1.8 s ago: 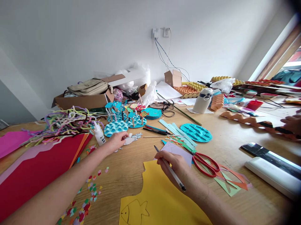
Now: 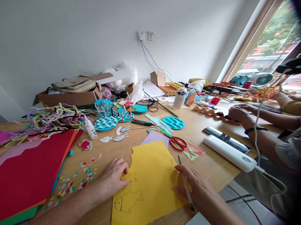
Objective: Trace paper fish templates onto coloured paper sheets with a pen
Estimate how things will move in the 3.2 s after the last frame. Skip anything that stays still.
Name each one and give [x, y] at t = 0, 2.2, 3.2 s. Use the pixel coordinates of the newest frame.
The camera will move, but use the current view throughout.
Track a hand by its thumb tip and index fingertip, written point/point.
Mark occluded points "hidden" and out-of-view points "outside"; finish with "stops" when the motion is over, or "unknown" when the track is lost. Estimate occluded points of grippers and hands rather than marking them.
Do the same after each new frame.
clear pen with black cap: [186, 183] [214, 130] [188, 134]
yellow paper sheet with fish outlines: [150, 182] [145, 136] [160, 151]
right hand: [180, 185]/[173, 170] [199, 121]/[197, 120] [189, 134]/[182, 129]

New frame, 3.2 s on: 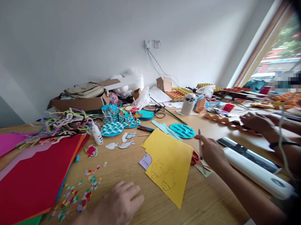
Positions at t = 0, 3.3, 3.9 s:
clear pen with black cap: [200, 145] [211, 156] [179, 164]
red paper sheet: [37, 175] hidden [149, 183]
left hand: [137, 203]/[142, 203] [168, 175]/[161, 181] [140, 209]/[141, 213]
right hand: [202, 145]/[193, 139] [218, 151]/[203, 154] [171, 164]/[169, 163]

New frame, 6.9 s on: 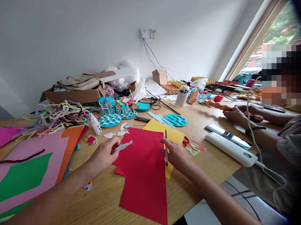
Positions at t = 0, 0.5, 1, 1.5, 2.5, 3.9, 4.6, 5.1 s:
clear pen with black cap: [166, 148] [158, 177] [154, 174] [140, 175] [154, 179] [160, 190] [154, 195] [156, 204]
white paper fish template: [123, 146] [142, 181] [138, 195] [132, 196] [138, 185] [138, 189] [137, 189] [135, 196]
left hand: [118, 150]/[118, 151] [141, 191]/[143, 201] [122, 207]/[130, 213] [118, 211]/[132, 213] [111, 212]/[134, 200] [119, 197]/[136, 192] [120, 196]/[136, 192] [110, 202]/[129, 189]
right hand: [162, 150]/[159, 145] [142, 176]/[147, 171] [144, 179]/[145, 175] [139, 179]/[132, 176] [152, 178]/[147, 176] [155, 190]/[151, 187] [148, 194]/[145, 191] [149, 199]/[146, 199]

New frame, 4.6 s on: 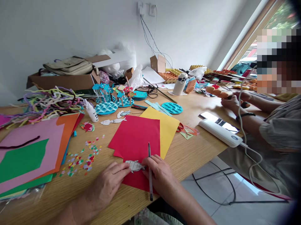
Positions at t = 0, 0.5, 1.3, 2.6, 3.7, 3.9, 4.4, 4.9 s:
clear pen with black cap: [150, 171] [152, 177] [151, 179] [171, 168] [155, 179] stops
white paper fish template: [135, 166] [134, 171] stops
left hand: [119, 172]/[134, 169] [110, 178]/[127, 167] [117, 177]/[128, 179] [116, 177]/[127, 183] [119, 179]/[127, 184] [119, 179]/[127, 183] [114, 176]/[125, 183] [116, 177]/[126, 185]
right hand: [145, 170]/[142, 168] [145, 174]/[142, 174] [145, 177]/[142, 178] [164, 161]/[162, 164] [148, 175]/[145, 177] [149, 174]/[145, 177] [151, 175]/[146, 179] [149, 175]/[145, 177]

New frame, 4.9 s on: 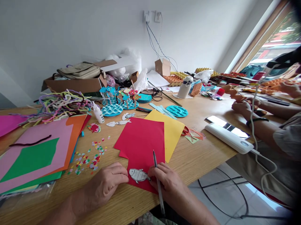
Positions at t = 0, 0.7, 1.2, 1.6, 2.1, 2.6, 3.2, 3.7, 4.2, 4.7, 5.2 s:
clear pen with black cap: [159, 183] [161, 181] [177, 177] [162, 181] [158, 190] [156, 189] [155, 189] [152, 196] [154, 192] [167, 171] [153, 172]
left hand: [120, 178]/[130, 187] [125, 179]/[139, 180] [124, 179]/[138, 179] [123, 179]/[139, 178] [122, 176]/[128, 183] [121, 176]/[129, 183] [121, 178]/[129, 185] [120, 175]/[131, 183] [131, 171]/[137, 182] [132, 170]/[137, 181] [133, 170]/[136, 181]
right hand: [153, 178]/[149, 180] [155, 175]/[152, 179] [158, 166]/[153, 170] [146, 173]/[142, 174] [145, 176]/[139, 177] [144, 176]/[138, 177] [143, 175]/[138, 178] [139, 177]/[137, 182] [142, 174]/[140, 180] [146, 173]/[147, 181] [141, 179]/[138, 182]

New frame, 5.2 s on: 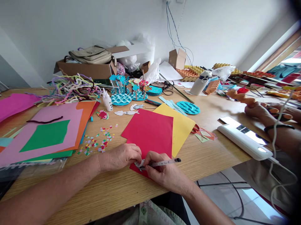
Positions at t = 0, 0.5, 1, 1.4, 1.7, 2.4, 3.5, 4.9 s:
clear pen with black cap: [161, 163] [160, 165] [159, 165] [157, 164] [155, 164] [161, 162] [156, 164] [154, 162]
left hand: [140, 159]/[141, 169] [140, 159]/[141, 168] [139, 158]/[141, 167] [135, 158]/[136, 166] [135, 157]/[136, 164] [137, 156]/[140, 163] [136, 155]/[138, 164] [129, 177]/[140, 177]
right hand: [147, 168]/[145, 170] [148, 168]/[143, 171] [147, 169]/[142, 170] [142, 166]/[139, 167] [140, 164]/[138, 166] [145, 164]/[144, 167] [142, 166]/[139, 167] [139, 161]/[139, 164]

